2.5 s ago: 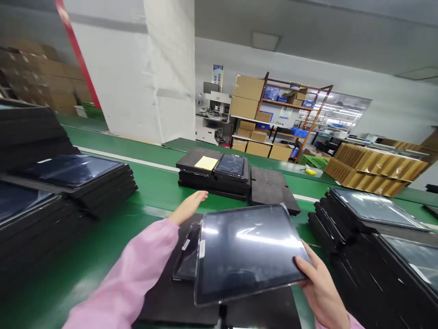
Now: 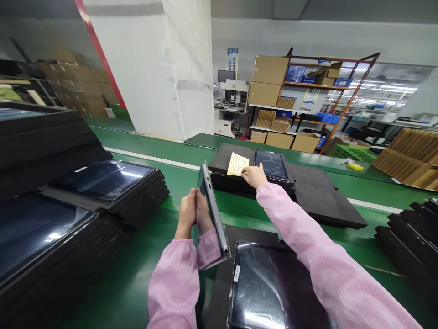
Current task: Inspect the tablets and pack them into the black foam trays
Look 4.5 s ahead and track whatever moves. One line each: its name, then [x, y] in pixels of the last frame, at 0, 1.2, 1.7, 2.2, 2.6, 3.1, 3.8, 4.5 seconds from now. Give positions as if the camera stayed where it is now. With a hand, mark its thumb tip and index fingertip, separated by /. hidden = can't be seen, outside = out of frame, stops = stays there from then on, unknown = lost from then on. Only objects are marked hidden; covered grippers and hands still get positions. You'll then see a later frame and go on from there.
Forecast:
black tablet: hidden [223, 236] [223, 235] [221, 241] [223, 243] [222, 240] [285, 166] [238, 148]
yellow sticker sheet: [237, 164] [239, 167] [239, 167] [239, 167] [239, 167] [239, 167] [240, 166] [147, 192]
right hand: [237, 175]/[239, 172] [261, 260]/[249, 278] [258, 261]/[249, 273] [255, 267]/[252, 286] [261, 269]/[267, 270] [244, 260]/[247, 220] [317, 172]/[320, 175] [229, 143]/[230, 146]

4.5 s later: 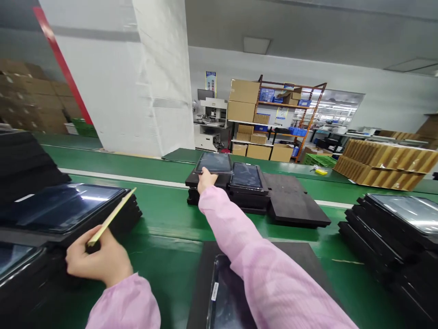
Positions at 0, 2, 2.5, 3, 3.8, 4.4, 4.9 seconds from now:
black tablet: [215, 163] [210, 173] hidden hidden hidden hidden hidden
yellow sticker sheet: [112, 217] hidden [139, 204] [206, 193] [222, 168] stops
black foam tray: [293, 198] [263, 120] [244, 147] [227, 171] stops
black tablet: [231, 297] [231, 297] [231, 297] [231, 297] [231, 297] [258, 297] [281, 303]
right hand: [205, 159]/[206, 161] [292, 159]/[286, 161] unknown

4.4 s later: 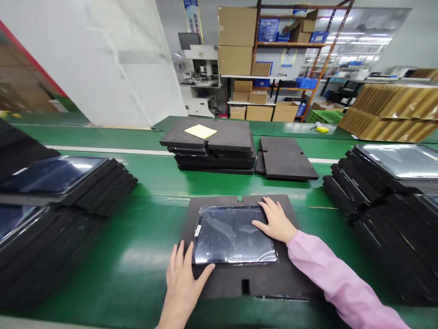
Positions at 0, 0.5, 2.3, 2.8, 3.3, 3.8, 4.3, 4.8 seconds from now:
black tablet: [233, 235] [244, 238] [280, 207] [280, 204] [290, 211] [294, 213] [298, 195] [266, 224]
left hand: [206, 262]/[190, 245] [211, 246]/[202, 235] unknown
right hand: [252, 222]/[256, 208] [264, 203]/[273, 211] [282, 213]/[273, 206] [291, 233]/[286, 226] [305, 227]/[297, 236] [298, 232]/[290, 219] [309, 226]/[302, 220] [274, 246]/[262, 223]

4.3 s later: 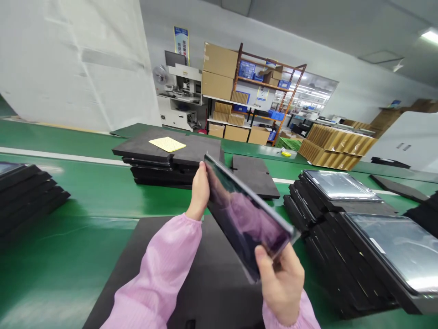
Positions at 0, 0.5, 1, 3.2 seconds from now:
black tablet: [246, 216] [210, 248] [208, 263] [244, 244]
left hand: [203, 160]/[209, 169] [201, 158]/[203, 189] [176, 221]/[199, 237] [195, 311]/[203, 277]
right hand: [258, 247]/[252, 241] [225, 274]/[218, 247] [240, 259]/[235, 253] [277, 249]/[272, 248]

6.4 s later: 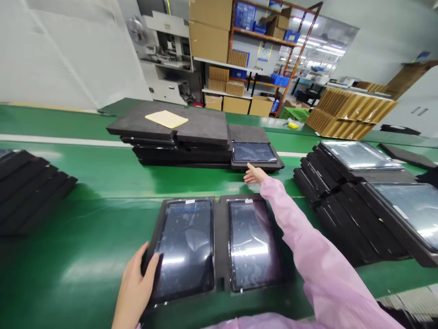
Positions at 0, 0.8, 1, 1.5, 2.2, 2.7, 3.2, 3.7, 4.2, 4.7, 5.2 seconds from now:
clear protective film: [183, 249] [183, 249] [183, 249] [175, 262] [200, 300] [171, 244] [164, 249] [160, 242] [177, 241] [184, 243] [184, 243]
left hand: [156, 251]/[149, 243] [159, 306]/[159, 272] [154, 301]/[149, 268] [160, 297]/[151, 264] [159, 302]/[150, 266] [153, 272]/[154, 255] [152, 273]/[153, 253] [151, 273]/[151, 254] [175, 275]/[188, 248] [241, 283]/[238, 246] [249, 279]/[245, 291]
right hand: [246, 163]/[246, 165] [203, 202]/[204, 197] [203, 202]/[204, 201] [190, 258]/[190, 271] [240, 273]/[257, 271] [197, 219]/[203, 215] [177, 201]/[165, 193] [191, 197]/[188, 190] [205, 191]/[204, 185] [264, 226]/[262, 215] [294, 245]/[293, 243]

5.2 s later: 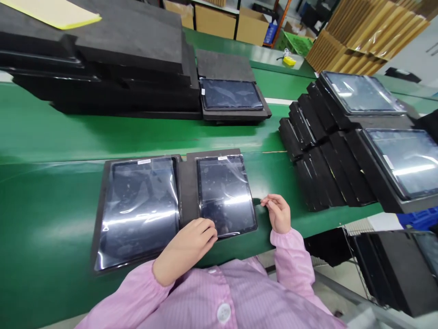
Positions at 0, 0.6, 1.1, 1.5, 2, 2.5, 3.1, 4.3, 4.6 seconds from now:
clear protective film: [226, 195] [209, 189] [200, 193] [200, 187] [198, 189] [199, 188] [222, 195] [240, 219] [235, 219]
left hand: [216, 234]/[214, 242] [187, 230]/[188, 237] [193, 237]/[194, 246] [193, 234]/[193, 248] [191, 239]/[187, 249] [197, 237]/[198, 245] [204, 231]/[190, 196] [195, 234]/[194, 200] [194, 232]/[192, 202]
right hand: [266, 200]/[266, 198] [261, 201]/[257, 198] [254, 214]/[252, 193] [250, 192]/[247, 185] [262, 190]/[261, 193] [249, 198]/[247, 201] [234, 190]/[232, 192] [254, 210]/[253, 219] [248, 196]/[244, 192]

